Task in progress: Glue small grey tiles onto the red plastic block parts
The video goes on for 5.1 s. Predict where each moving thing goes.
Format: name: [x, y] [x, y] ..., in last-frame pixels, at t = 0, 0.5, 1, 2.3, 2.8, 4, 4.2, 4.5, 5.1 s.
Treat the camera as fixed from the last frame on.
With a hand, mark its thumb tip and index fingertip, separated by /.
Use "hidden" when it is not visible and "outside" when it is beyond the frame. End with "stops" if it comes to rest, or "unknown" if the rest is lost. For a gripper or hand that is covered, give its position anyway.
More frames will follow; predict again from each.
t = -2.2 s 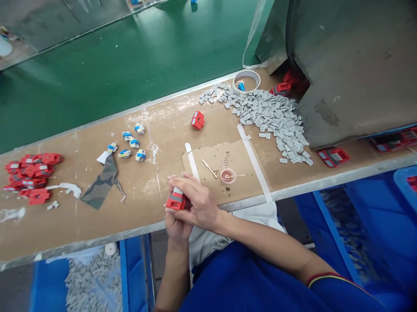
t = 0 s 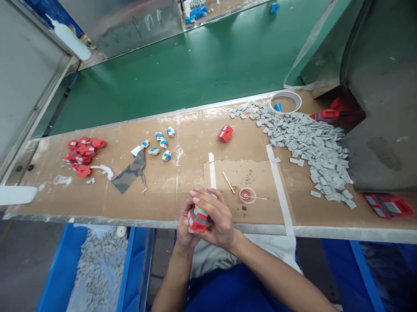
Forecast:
right hand: [190, 227]/[190, 200] [187, 227]/[190, 197] [188, 225]/[192, 195] [191, 227]/[195, 199] [189, 229]/[195, 197] [193, 238]/[196, 199] [194, 241]/[197, 200] [191, 236]/[196, 198] [189, 229]/[192, 195]

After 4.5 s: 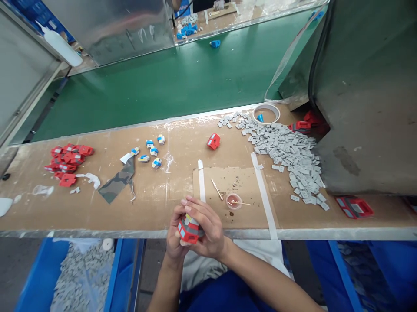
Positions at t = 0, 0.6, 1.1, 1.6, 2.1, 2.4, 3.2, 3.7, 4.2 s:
red block with blue and white head attached: [190, 230] [187, 226] [168, 215] [165, 217] [163, 232] [167, 239] [195, 237] [194, 71] [204, 67]
left hand: [183, 227]/[184, 212] [177, 227]/[183, 208] [162, 214]/[176, 202] [158, 210]/[170, 201] [169, 230]/[173, 217] [169, 238]/[179, 221] [198, 245]/[192, 214] [196, 85]/[190, 87] [188, 84]/[184, 82]
right hand: [178, 246]/[183, 207] [176, 238]/[179, 204] [158, 217]/[164, 198] [155, 218]/[163, 197] [167, 239]/[170, 208] [165, 251]/[169, 222] [191, 241]/[185, 213] [264, 194]/[267, 181] [259, 192]/[260, 181]

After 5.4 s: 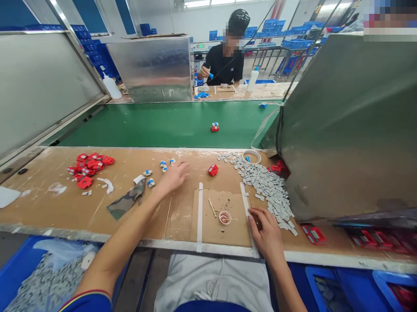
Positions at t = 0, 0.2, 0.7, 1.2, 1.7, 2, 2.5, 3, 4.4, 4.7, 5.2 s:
red plastic block with grey windows: [213, 171] [215, 169] [201, 201] [210, 228] [212, 230] [212, 230] [213, 230] [211, 229] [207, 231] [208, 234] [209, 235]
thin wooden glue stick: [227, 218] [227, 218] [227, 218] [230, 217] [232, 215] [231, 221] [221, 227] [230, 218] stops
small grey tile: hidden hidden hidden hidden hidden hidden hidden hidden [245, 221] [215, 231] [213, 233]
left hand: [186, 174]/[190, 166] [218, 171]/[213, 168] [203, 202]/[203, 194] [217, 235]/[213, 222] [210, 234]/[214, 227] [211, 233]/[214, 226] [212, 233]/[214, 227] [212, 232]/[213, 226] [208, 233]/[210, 225] [209, 234]/[210, 226] [211, 238]/[212, 229]
right hand: [250, 216]/[248, 212] [252, 218]/[249, 213] [254, 218]/[251, 214] [232, 216]/[226, 215] [236, 213]/[236, 219] [239, 218]/[239, 227] [225, 224]/[226, 233] [234, 218]/[234, 224] [246, 219]/[243, 220] [215, 230]/[213, 233] [217, 232]/[217, 240]

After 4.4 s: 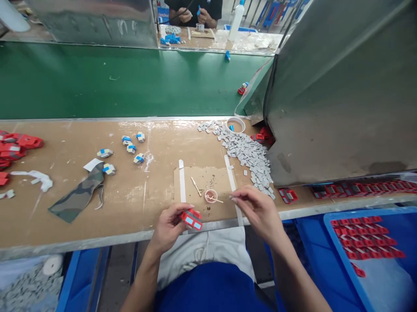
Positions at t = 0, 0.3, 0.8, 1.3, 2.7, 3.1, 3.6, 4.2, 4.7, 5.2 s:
red plastic block with grey windows: [192, 219] [193, 221] [193, 223] [194, 222] [199, 227] [203, 223] [200, 220] [201, 225] [201, 223] [197, 221]
small grey tile: [231, 198] [200, 215] [199, 218] [200, 217] hidden hidden hidden hidden hidden hidden
left hand: [193, 221]/[194, 209] [194, 219]/[194, 209] [196, 223]/[196, 213] [196, 221]/[197, 213] [196, 232]/[197, 226] [198, 236]/[202, 223] [193, 226]/[196, 224] [194, 228]/[196, 226] [194, 225]/[196, 224] [194, 233]/[196, 210]
right hand: [232, 196]/[229, 198] [200, 215]/[198, 218] [202, 216]/[204, 226] [205, 220]/[201, 229] [201, 231]/[199, 218] [202, 228]/[201, 213] [197, 227]/[196, 211] [198, 229]/[196, 216] [196, 228]/[198, 215] [204, 226]/[202, 219]

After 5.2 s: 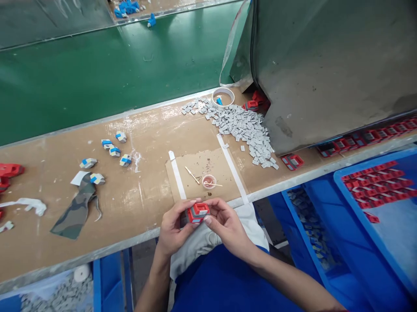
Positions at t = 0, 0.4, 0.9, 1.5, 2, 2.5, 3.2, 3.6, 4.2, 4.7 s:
red plastic block with grey windows: [198, 212] [199, 212] [195, 214] [200, 203] [201, 204] stops
thin wooden glue stick: [214, 184] [214, 184] [214, 184] [212, 177] [218, 185] [210, 201] [209, 200] [214, 200] [208, 206] [211, 185]
left hand: [198, 224]/[195, 202] [198, 222]/[200, 202] [203, 220]/[203, 208] [206, 212]/[202, 195] [209, 211]/[204, 196] [209, 212]/[204, 197] [210, 212]/[205, 197] [210, 212]/[205, 198] [209, 212]/[206, 198] [205, 212]/[204, 197]
right hand: [205, 217]/[203, 209] [205, 217]/[202, 215] [206, 216]/[205, 220] [219, 178]/[216, 181] [228, 181]/[229, 187] [216, 197]/[219, 202] [216, 198]/[219, 204] [222, 197]/[222, 205] [216, 202]/[218, 208] [219, 181]/[217, 176]

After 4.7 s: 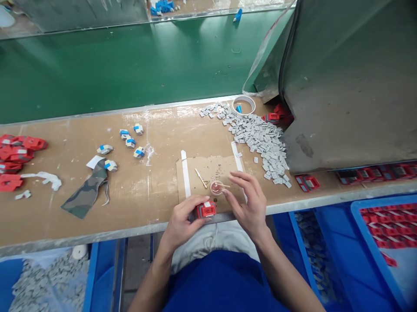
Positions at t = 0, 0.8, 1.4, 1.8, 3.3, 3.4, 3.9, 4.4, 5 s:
red plastic block with grey windows: [206, 210] [205, 213] [208, 215] [210, 217] [203, 212] [204, 213] [202, 218] [202, 220] [206, 222]
blue and white toy head: [139, 153] [139, 153] [139, 153] [139, 153] [230, 180] [232, 185] [223, 222] [212, 220] [213, 216]
left hand: [209, 216]/[210, 201] [210, 217]/[212, 205] [212, 230]/[212, 206] [215, 233]/[213, 207] [203, 221]/[208, 202] [203, 223]/[210, 203] [195, 225]/[208, 198] [202, 227]/[213, 208] [208, 228]/[216, 205]
right hand: [229, 189]/[228, 183] [216, 218]/[211, 222] [215, 224]/[214, 212] [217, 221]/[214, 209] [232, 179]/[226, 176] [235, 188]/[230, 181] [224, 224]/[223, 215] [214, 225]/[211, 219] [211, 229]/[210, 206]

